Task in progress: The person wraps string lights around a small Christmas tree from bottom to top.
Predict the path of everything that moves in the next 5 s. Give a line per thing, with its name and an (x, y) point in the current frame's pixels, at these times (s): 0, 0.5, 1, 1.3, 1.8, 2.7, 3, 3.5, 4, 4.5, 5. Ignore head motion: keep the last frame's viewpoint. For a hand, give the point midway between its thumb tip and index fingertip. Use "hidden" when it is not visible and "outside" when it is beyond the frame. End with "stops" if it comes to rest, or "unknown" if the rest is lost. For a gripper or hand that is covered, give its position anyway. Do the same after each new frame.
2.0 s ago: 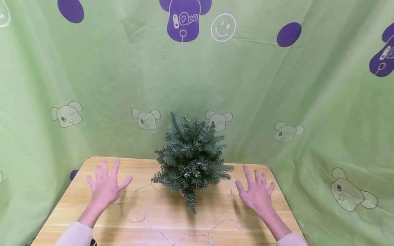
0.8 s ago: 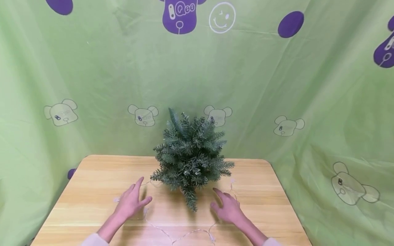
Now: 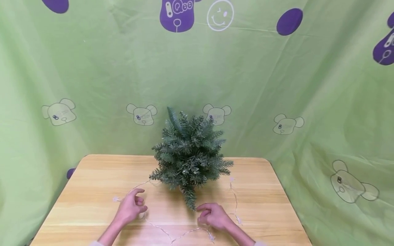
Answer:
white star string lights: (175, 238) (175, 238) (175, 240) (175, 240) (176, 230) (187, 213) (191, 211) (197, 201) (203, 184) (205, 179) (205, 174)
left hand: (156, 198) (150, 207) (147, 215) (146, 217) (146, 211) (147, 208) (145, 207) (140, 198) (134, 179) (132, 169) (134, 163)
right hand: (207, 213) (207, 226) (209, 230) (211, 231) (215, 229) (232, 213) (240, 211) (250, 202) (260, 189) (262, 184) (263, 181)

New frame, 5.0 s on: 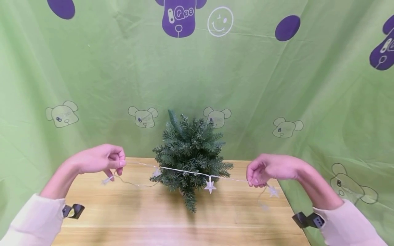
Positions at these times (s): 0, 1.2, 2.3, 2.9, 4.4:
white star string lights: (205, 175) (203, 168) (212, 166) (221, 167) (237, 153)
left hand: (135, 164) (136, 153) (153, 129) (166, 139) (194, 168)
right hand: (262, 183) (258, 179) (276, 178) (287, 170) (296, 135)

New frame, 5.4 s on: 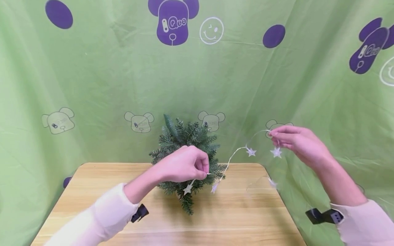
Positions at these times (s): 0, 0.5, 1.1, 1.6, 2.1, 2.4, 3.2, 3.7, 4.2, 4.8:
white star string lights: (233, 155) (230, 147) (230, 149) (231, 150) (244, 145) (249, 153) (245, 136) (231, 129) (221, 116) (219, 126)
left hand: (215, 175) (221, 159) (224, 170) (228, 174) (248, 153) (264, 139) (253, 117) (236, 114) (223, 104) (228, 118)
right hand: (279, 134) (278, 133) (277, 135) (280, 135) (282, 136) (278, 137) (277, 151) (277, 154) stops

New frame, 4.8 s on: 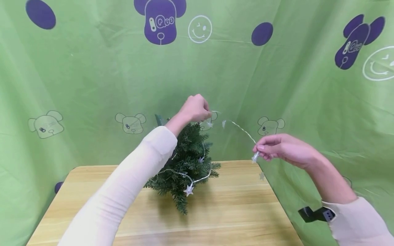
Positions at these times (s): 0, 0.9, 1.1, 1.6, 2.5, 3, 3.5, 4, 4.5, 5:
white star string lights: (210, 124) (200, 136) (200, 139) (200, 142) (201, 144) (201, 144) (203, 146) (200, 145) stops
left hand: (218, 117) (189, 111) (180, 111) (171, 118) (169, 130) (180, 116) (211, 126) (198, 116) (195, 108) (189, 109)
right hand: (264, 150) (260, 148) (260, 147) (258, 145) (260, 143) (259, 142) (257, 141) (249, 142) (243, 143) (239, 142)

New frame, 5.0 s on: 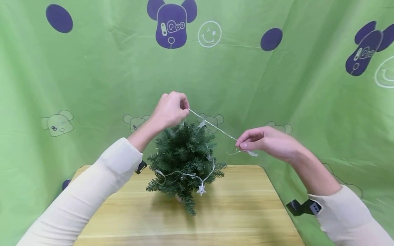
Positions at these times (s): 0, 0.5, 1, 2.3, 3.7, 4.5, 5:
white star string lights: (207, 148) (208, 148) (208, 148) (187, 139) (194, 151) (197, 157) (196, 155)
left hand: (197, 112) (204, 118) (198, 116) (170, 133) (179, 157) (185, 127) (195, 150)
right hand: (247, 146) (249, 149) (247, 150) (235, 144) (249, 139) (260, 150) (252, 139)

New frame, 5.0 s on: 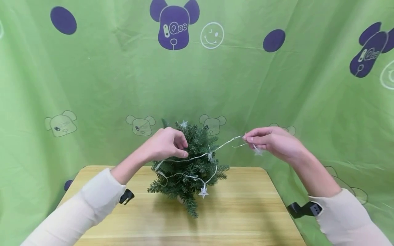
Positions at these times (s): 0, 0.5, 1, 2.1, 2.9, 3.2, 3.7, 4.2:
white star string lights: (198, 156) (197, 155) (194, 157) (190, 156) stops
left hand: (197, 152) (192, 149) (188, 149) stops
right hand: (254, 140) (254, 143) (261, 148) (210, 119) (199, 124) (198, 128) (196, 134) (196, 137)

